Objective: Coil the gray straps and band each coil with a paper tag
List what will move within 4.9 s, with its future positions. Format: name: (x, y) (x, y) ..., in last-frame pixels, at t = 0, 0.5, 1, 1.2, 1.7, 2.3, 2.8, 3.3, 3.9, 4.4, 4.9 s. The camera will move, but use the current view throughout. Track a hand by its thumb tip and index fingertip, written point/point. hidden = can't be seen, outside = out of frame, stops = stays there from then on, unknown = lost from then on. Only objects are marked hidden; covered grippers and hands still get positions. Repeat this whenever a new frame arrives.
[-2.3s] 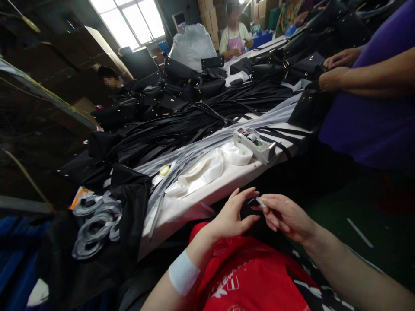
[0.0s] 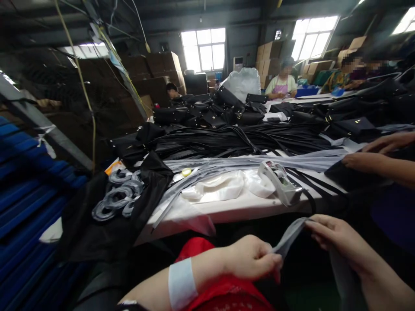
gray strap in translucent sleeve: (293, 232) (278, 240) (266, 215) (268, 238) (242, 216) (236, 194) (237, 216) (212, 171) (240, 210) (239, 205) (244, 267)
left hand: (278, 253)/(276, 277) (282, 247)/(275, 231) (270, 217)/(280, 206) (271, 252)/(262, 233) (230, 196)/(237, 222) (242, 196)/(239, 199) (232, 202)/(226, 227) (216, 165)/(222, 170) (237, 204)/(233, 227) (226, 190)/(240, 203) (243, 239)/(250, 243)

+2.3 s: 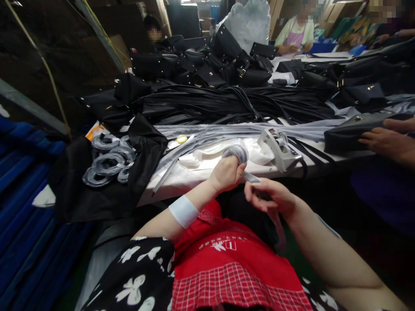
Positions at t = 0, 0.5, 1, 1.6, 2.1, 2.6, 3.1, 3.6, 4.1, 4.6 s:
gray strap in translucent sleeve: (240, 161) (238, 182) (214, 137) (242, 177) (242, 172) (242, 222) (232, 226) (225, 214) (219, 204) (217, 205)
left hand: (247, 163)/(243, 166) (236, 169)/(229, 191) (219, 129)/(226, 135) (240, 170)/(235, 191) (230, 157)/(244, 170) (243, 201)/(248, 204) (233, 202)/(239, 214) (232, 209)/(237, 214) (218, 197)/(224, 201) (214, 195)/(222, 200)
right hand: (250, 187)/(246, 201) (252, 190)/(250, 191) (236, 187)/(234, 200) (255, 175)/(252, 181) (249, 171)/(239, 178) (239, 215)/(241, 220) (236, 227)/(234, 229) (231, 209)/(231, 208) (216, 146)/(216, 147) (211, 142)/(212, 142)

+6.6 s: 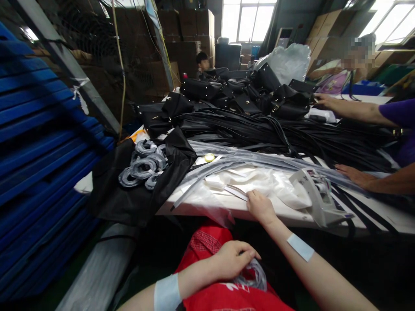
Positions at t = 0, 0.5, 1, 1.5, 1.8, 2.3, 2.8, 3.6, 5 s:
gray strap in translucent sleeve: (251, 275) (250, 274) (250, 272) (248, 274) (260, 280) (258, 276) (257, 276) (256, 281) (266, 245)
white paper tag: (239, 191) (254, 247) (270, 273) (268, 270) (265, 267) (265, 263) (259, 262) (256, 269) (261, 237)
left hand: (255, 253)/(260, 260) (257, 248)/(260, 259) (255, 245)/(259, 254) (251, 254)/(256, 259) (266, 274)/(260, 270) (261, 269)/(259, 265) (259, 261)/(251, 262) (263, 273)/(252, 258) (266, 235)/(261, 231)
right hand: (249, 198)/(247, 199) (268, 225)/(258, 230) (286, 277)/(294, 287) (263, 270)/(271, 277) (263, 261)/(267, 268) (254, 254)/(256, 262) (258, 251)/(260, 266) (257, 268)/(256, 263) (316, 234)/(314, 215)

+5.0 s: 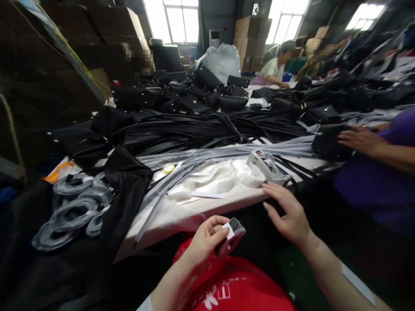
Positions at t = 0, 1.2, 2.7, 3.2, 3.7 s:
gray strap in translucent sleeve: (232, 237) (237, 222) hidden (47, 207) (79, 211)
white paper tag: (228, 231) (236, 223) hidden hidden hidden
left hand: (230, 228)/(229, 224) (242, 223)/(235, 218) unknown
right hand: (269, 206)/(263, 191) (273, 203)/(272, 206) unknown

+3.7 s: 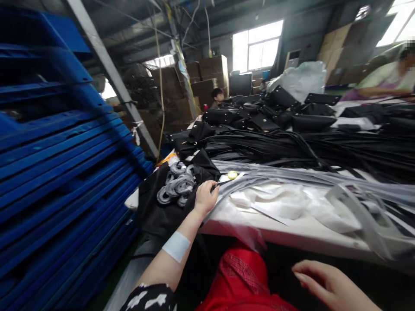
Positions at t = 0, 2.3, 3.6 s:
gray strap in translucent sleeve: hidden outside (299, 256)
left hand: (217, 187)/(218, 184) (307, 304)/(300, 299) (251, 221)/(238, 236)
right hand: (298, 278)/(292, 278) outside (354, 307)/(341, 294)

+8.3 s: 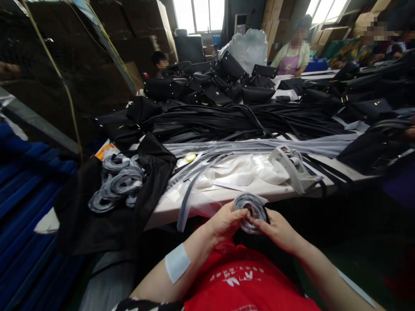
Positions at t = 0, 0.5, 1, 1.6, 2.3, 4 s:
gray strap in translucent sleeve: (250, 213) (238, 261) (237, 248) (240, 262) (241, 263) hidden
white paper tag: (230, 184) (230, 184) (230, 184) (223, 188) (223, 185) hidden
left hand: (248, 210)/(251, 209) (236, 243)/(238, 250) (233, 240)/(234, 247) (236, 242)/(238, 249) (237, 243)/(245, 247) (248, 237)/(239, 229)
right hand: (253, 219)/(250, 221) (239, 208)/(239, 208) (233, 189)/(231, 190) (232, 189)/(233, 190) (235, 182)/(233, 183) unknown

